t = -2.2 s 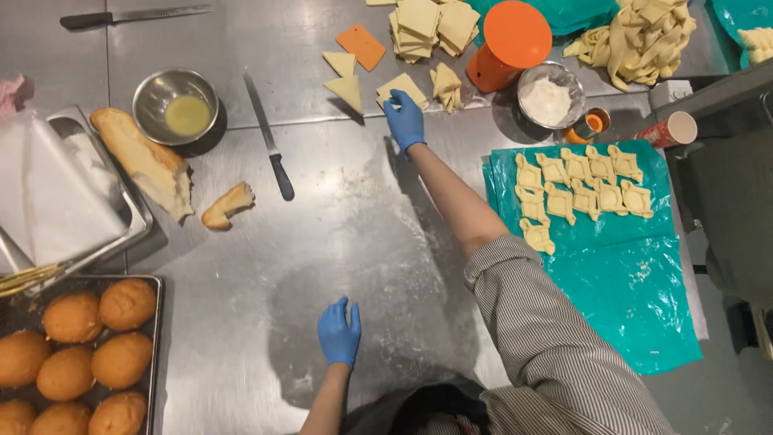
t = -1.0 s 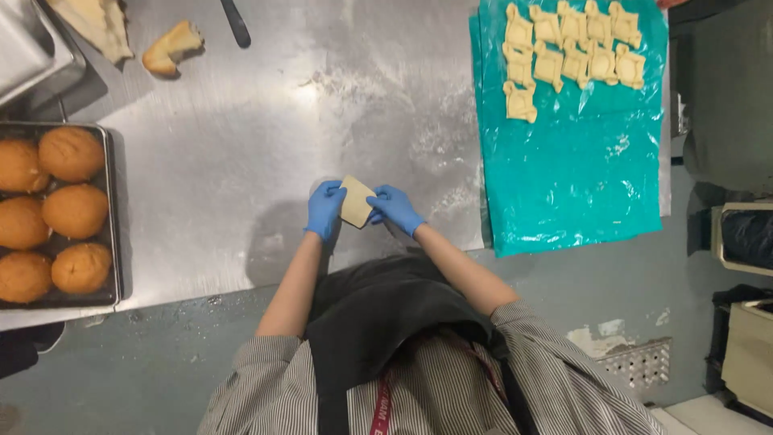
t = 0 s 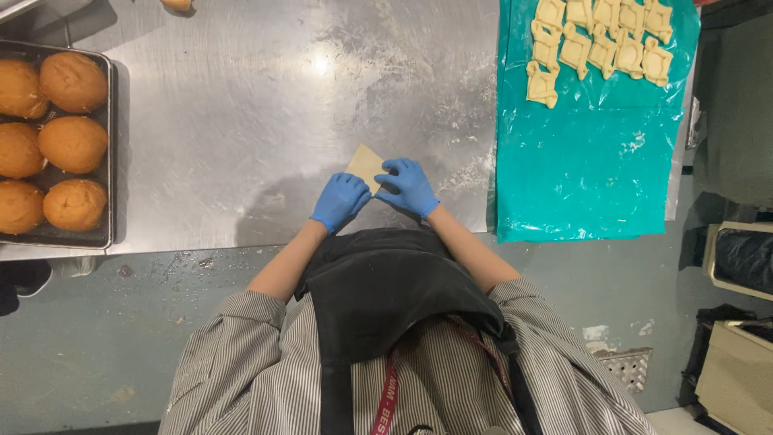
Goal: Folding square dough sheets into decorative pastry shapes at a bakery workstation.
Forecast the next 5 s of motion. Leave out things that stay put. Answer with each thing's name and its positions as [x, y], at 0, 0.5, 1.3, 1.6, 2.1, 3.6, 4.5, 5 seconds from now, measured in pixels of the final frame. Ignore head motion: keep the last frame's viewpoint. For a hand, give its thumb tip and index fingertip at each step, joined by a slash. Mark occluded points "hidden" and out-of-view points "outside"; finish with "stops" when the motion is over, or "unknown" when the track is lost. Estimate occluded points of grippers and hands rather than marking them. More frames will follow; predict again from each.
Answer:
square dough sheet: [365, 168] [361, 170] [360, 163] [359, 159] [363, 156] [370, 152] [390, 97] outside
left hand: [370, 197]/[366, 190] [365, 196]/[364, 190] [352, 155]/[349, 151] [362, 193]/[365, 171] [364, 199]/[365, 169] [363, 197]/[366, 168] [326, 116]/[319, 128] [336, 106]/[328, 115]
right hand: [379, 194]/[378, 179] [377, 196]/[376, 182] [368, 161]/[376, 159] [371, 169]/[374, 159] [376, 200]/[371, 169] [373, 197]/[369, 165] [391, 109]/[392, 112] outside

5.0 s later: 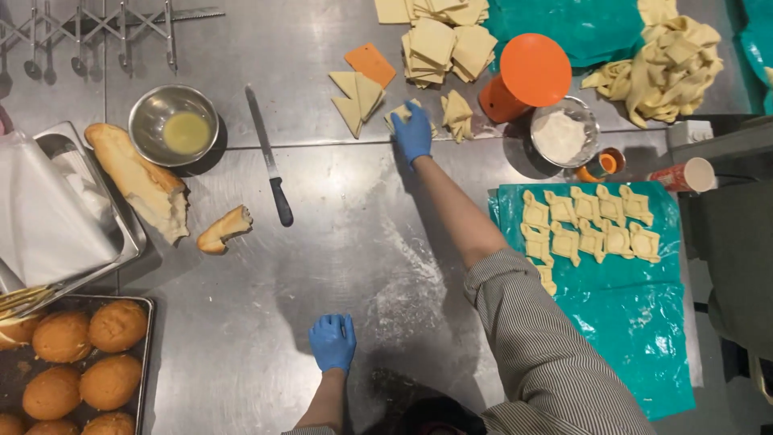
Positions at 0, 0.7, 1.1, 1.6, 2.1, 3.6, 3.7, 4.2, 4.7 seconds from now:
square dough sheet: [400, 117] [417, 123] [382, 319] [374, 364] [359, 371] stops
left hand: [347, 315]/[340, 323] [348, 309]/[342, 316] [357, 326]/[366, 321] [332, 369]/[330, 353] [376, 408]/[368, 399] [360, 396]/[355, 375] [360, 395]/[356, 374] [362, 398]/[356, 373] [363, 409]/[353, 377]
right hand: [392, 113]/[408, 103] [412, 139]/[420, 138] [395, 321]/[392, 315] [403, 387]/[402, 375] [376, 405]/[371, 394] [363, 402]/[358, 381] [368, 410]/[361, 384] [377, 401]/[368, 378] [376, 406]/[366, 381]

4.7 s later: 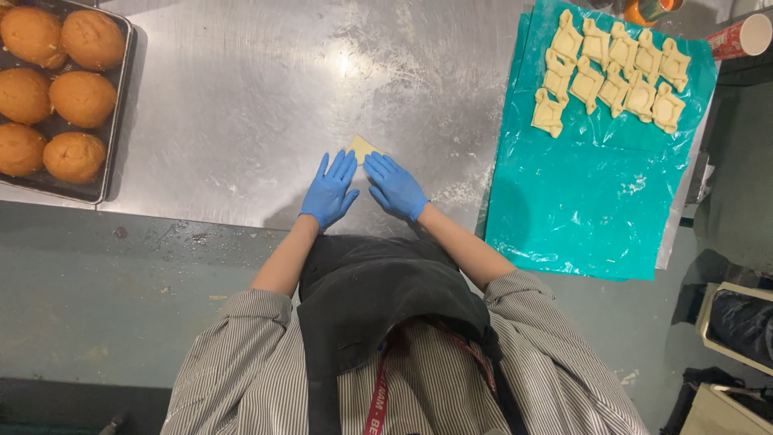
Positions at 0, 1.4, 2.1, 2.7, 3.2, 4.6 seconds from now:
square dough sheet: [360, 150] [358, 158] outside outside stops
square dough sheet: outside outside outside outside [403, 79] [376, 168]
left hand: [357, 190]/[353, 158] [326, 136]/[324, 130] [329, 133]/[321, 127] [330, 135]/[322, 129] [320, 121]/[313, 118] [368, 159]/[366, 162]
right hand: [370, 189]/[365, 164] [361, 163]/[372, 141] outside outside [409, 78]/[408, 75] [377, 162]/[387, 162]

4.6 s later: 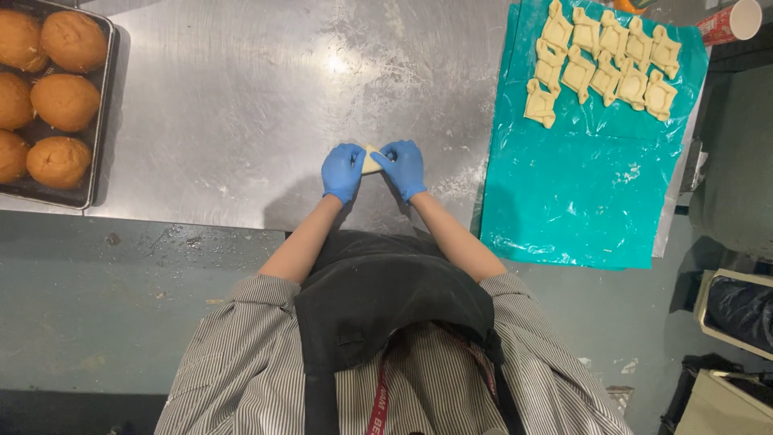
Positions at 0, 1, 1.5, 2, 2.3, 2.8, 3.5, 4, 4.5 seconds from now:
square dough sheet: [371, 161] [376, 155] [375, 155] [384, 155] [384, 154] [378, 165] [397, 53] outside outside
left hand: [364, 153]/[361, 156] [370, 187]/[370, 164] [368, 203]/[368, 168] [373, 199]/[374, 167] [371, 201]/[374, 170] [371, 172]/[353, 141] [351, 115]/[343, 121] [352, 115]/[345, 115] [351, 112]/[343, 114]
right hand: [372, 156]/[383, 156] [380, 192]/[374, 165] [387, 191]/[381, 163] [382, 195]/[377, 166] [384, 189]/[377, 164] [382, 174]/[384, 155] [396, 57]/[394, 57] outside outside

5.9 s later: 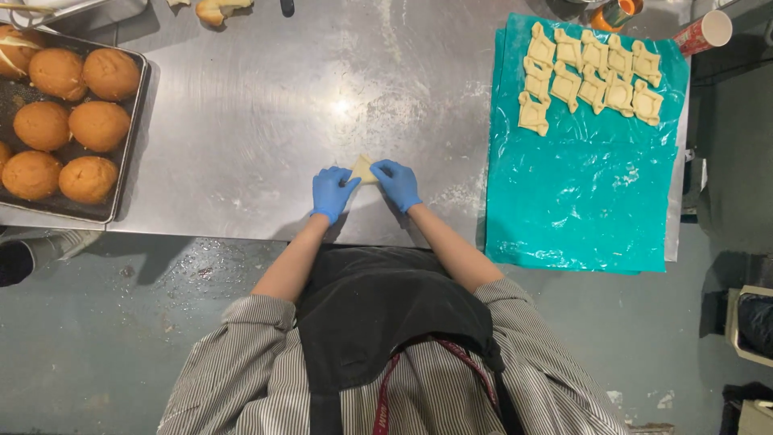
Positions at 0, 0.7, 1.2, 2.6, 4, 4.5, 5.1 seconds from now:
square dough sheet: [364, 170] [362, 171] [363, 164] [360, 166] outside outside outside
left hand: [359, 181]/[352, 177] [355, 169]/[346, 169] [359, 189]/[354, 166] [359, 208]/[357, 176] [348, 131]/[339, 132] [348, 140]/[344, 141] [351, 135]/[345, 139]
right hand: [372, 169]/[374, 167] [374, 166]/[380, 163] [363, 199]/[361, 178] [362, 212]/[358, 178] outside outside outside

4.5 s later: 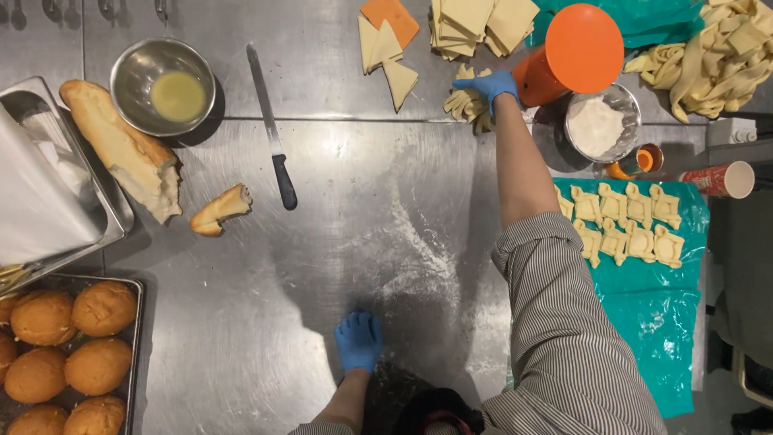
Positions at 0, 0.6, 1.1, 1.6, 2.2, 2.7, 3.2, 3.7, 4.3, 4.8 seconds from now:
bunch of folded dough triangles: [470, 100] [452, 117] [415, 141] [282, 342] stops
stack of dough squares: [463, 19] [463, 19] [463, 19] [463, 19] [465, 10] [462, 20] [406, 326] [394, 379] [404, 393] [404, 375]
left hand: [374, 321]/[370, 321] [377, 317]/[370, 318] [376, 315]/[371, 319] [376, 323]/[371, 322] [376, 315]/[372, 316] [377, 319]/[373, 320] [366, 330]/[359, 312] [383, 361]/[371, 346] [395, 391]/[397, 376] [394, 349]/[387, 348]
right hand: [454, 84]/[482, 87] [443, 87]/[466, 101] [410, 121]/[413, 114] [281, 318]/[286, 290] outside [458, 24]/[475, 9] [414, 310]/[408, 284] [403, 349]/[405, 326] [414, 370]/[406, 366] [403, 348]/[409, 345]

